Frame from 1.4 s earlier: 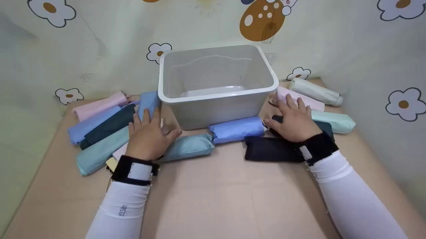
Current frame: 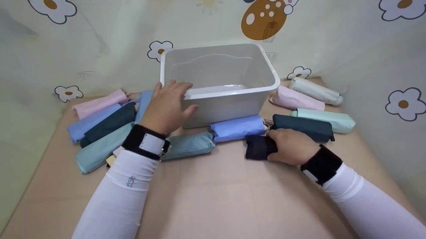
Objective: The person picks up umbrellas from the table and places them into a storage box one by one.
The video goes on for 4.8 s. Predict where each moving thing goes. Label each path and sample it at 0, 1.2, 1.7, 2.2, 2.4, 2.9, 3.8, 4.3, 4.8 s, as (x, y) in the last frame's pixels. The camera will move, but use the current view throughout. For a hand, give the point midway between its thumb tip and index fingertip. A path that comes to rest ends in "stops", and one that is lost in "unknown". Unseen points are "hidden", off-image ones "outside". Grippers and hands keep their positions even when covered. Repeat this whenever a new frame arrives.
black folded umbrella: (273, 148) (247, 50) (241, 58) (243, 66) (243, 67) (221, 88) stops
dark teal folded umbrella: (302, 128) (302, 128) (302, 128) (302, 128) (302, 128) (302, 128) (302, 128) (294, 127) (295, 133)
left hand: (191, 98) (192, 106) stops
right hand: (266, 149) (247, 56) (241, 62) (244, 68) (241, 70) (243, 77) (282, 88) (286, 131) (298, 143)

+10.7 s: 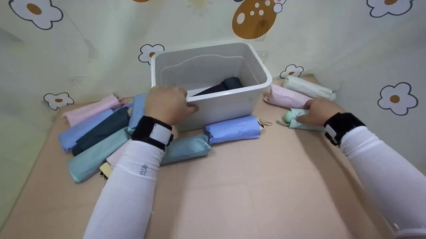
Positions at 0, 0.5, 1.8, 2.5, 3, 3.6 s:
mint green folded umbrella: (313, 119) (310, 122) (315, 125) (301, 125) (294, 87) (278, 47)
right hand: (299, 117) (288, 122) (283, 127) (281, 111) (297, 74) (290, 41)

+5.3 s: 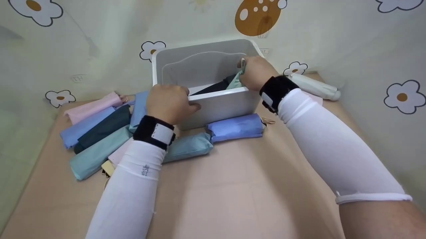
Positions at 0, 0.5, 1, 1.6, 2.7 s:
right hand: (238, 73) (239, 75) (237, 81) (235, 82) (237, 85)

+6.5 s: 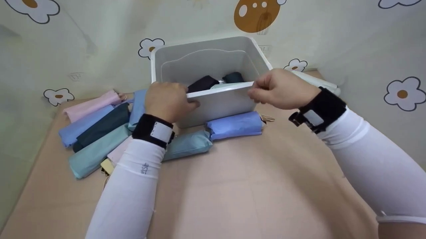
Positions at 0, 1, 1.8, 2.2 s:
periwinkle blue folded umbrella: (234, 125) (236, 133) (237, 62) (236, 49)

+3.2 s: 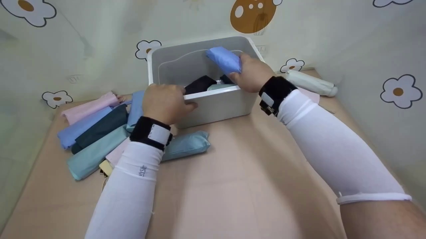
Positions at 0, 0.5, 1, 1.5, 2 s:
periwinkle blue folded umbrella: (228, 62) (226, 75) (223, 80) (203, 83) (203, 83)
right hand: (233, 67) (232, 72) stops

